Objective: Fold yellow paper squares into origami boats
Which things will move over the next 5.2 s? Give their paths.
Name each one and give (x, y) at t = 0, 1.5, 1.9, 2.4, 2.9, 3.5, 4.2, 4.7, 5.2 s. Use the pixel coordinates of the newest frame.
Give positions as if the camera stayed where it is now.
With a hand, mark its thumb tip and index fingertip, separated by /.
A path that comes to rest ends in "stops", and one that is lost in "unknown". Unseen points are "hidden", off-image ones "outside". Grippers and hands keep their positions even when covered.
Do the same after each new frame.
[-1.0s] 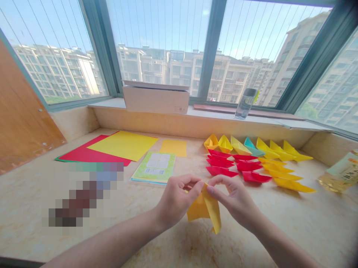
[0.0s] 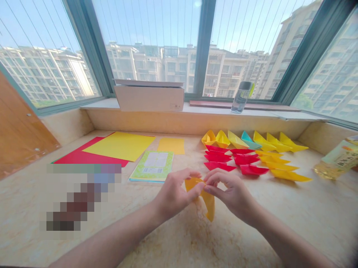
partly folded yellow origami paper: (205, 196) (210, 202) (213, 196) (212, 203) (207, 200) (209, 198) (213, 195) (214, 202) (214, 207)
left hand: (203, 184)/(203, 177) (203, 186)/(204, 182) (202, 182)/(200, 179) (207, 182)/(209, 186) (207, 183)/(204, 184) (207, 183)/(206, 181) (209, 185)/(207, 179) (212, 191)/(212, 182) (213, 192)/(215, 191)
right hand: (205, 187)/(208, 190) (213, 171)/(206, 172) (210, 180)/(206, 169) (213, 179)/(205, 173) (210, 187)/(209, 182) (212, 182)/(212, 180) (218, 174)/(215, 175) (215, 182)/(211, 176) (210, 185)/(206, 182)

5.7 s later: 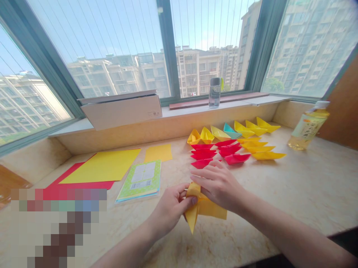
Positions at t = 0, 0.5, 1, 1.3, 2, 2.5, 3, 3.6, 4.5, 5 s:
partly folded yellow origami paper: (201, 205) (201, 204) (192, 200) (188, 194) (187, 197) (187, 194) (187, 194) (186, 192) (187, 192) (188, 187)
left hand: (200, 198)/(203, 193) (197, 195)/(201, 187) (175, 174)/(191, 175) (188, 185)/(185, 169) (188, 187)/(188, 191) (187, 193)/(189, 195) (189, 185)/(190, 185) (186, 183)/(188, 182) (188, 185)/(191, 180) (184, 179)/(190, 175)
right hand: (198, 184)/(192, 183) (200, 182)/(196, 181) (200, 180)/(203, 186) (201, 179)/(205, 186) (197, 182)/(206, 190) (194, 179)/(206, 187) (194, 179)/(198, 185) (194, 179)/(195, 181) (192, 181)/(195, 177) (193, 177)/(196, 175)

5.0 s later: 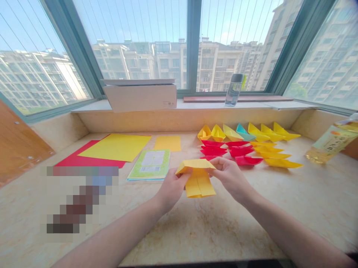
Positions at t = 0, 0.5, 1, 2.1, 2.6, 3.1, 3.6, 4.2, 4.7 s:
partly folded yellow origami paper: (197, 177) (197, 179) (195, 181) (202, 180) (201, 197) (202, 202) (194, 190) (191, 203) (194, 199)
left hand: (195, 170)/(200, 167) (198, 175)/(200, 174) (198, 173)/(200, 172) (198, 174)/(199, 173) (202, 179)/(200, 188) (202, 185)/(191, 192) (198, 179)/(197, 182) (199, 182)/(196, 184) (198, 177)/(196, 181)
right hand: (204, 169)/(206, 168) (203, 171)/(206, 169) (203, 171)/(202, 161) (209, 166)/(204, 153) (204, 178)/(198, 168) (201, 178)/(201, 181) (206, 180)/(199, 177) (203, 184)/(196, 180) (201, 177)/(199, 177)

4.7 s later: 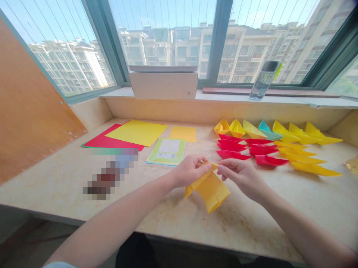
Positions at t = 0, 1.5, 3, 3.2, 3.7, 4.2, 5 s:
partly folded yellow origami paper: (209, 187) (218, 194) (217, 164) (218, 168) (219, 170) (218, 166) (218, 157)
left hand: (215, 168)/(211, 171) (220, 171)/(217, 176) (212, 152)/(209, 157) (215, 157)/(211, 161) (215, 156)/(212, 162) (216, 156)/(214, 160) (215, 152)/(215, 150)
right hand: (218, 168)/(214, 168) (219, 167)/(216, 171) (226, 154)/(223, 164) (225, 157)/(223, 165) (229, 157)/(228, 168) (229, 156)/(224, 165) (231, 152)/(224, 155)

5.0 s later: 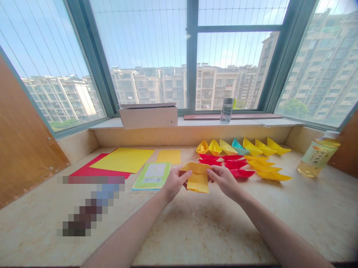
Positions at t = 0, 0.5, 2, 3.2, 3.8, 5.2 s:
partly folded yellow origami paper: (197, 176) (200, 193) (202, 183) (205, 187) (196, 177) (200, 185)
left hand: (194, 172)/(195, 170) (197, 183)/(198, 185) (201, 183)/(202, 179) (206, 188)/(204, 188) (198, 175)/(198, 177) (197, 180)/(197, 185)
right hand: (206, 170)/(203, 174) (203, 180)/(200, 184) (211, 171)/(209, 173) (210, 167)/(209, 167) (208, 173)/(206, 165) (209, 180)/(203, 181)

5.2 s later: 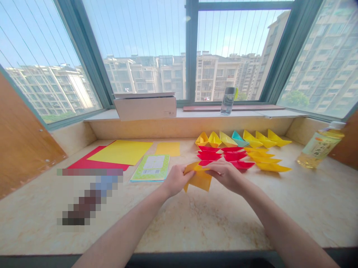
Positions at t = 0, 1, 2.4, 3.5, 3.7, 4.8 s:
partly folded yellow origami paper: (199, 176) (191, 165) (194, 161) (194, 164) (191, 165) (202, 182)
left hand: (196, 172)/(196, 176) (189, 161)/(189, 165) (195, 163)/(198, 163) (197, 166)/(197, 166) (195, 166)/(196, 166) (203, 179)/(200, 185)
right hand: (207, 172)/(201, 172) (199, 175)/(198, 163) (202, 170)/(197, 167) (201, 179)/(193, 177) (202, 177)/(198, 172) (202, 174)/(202, 173)

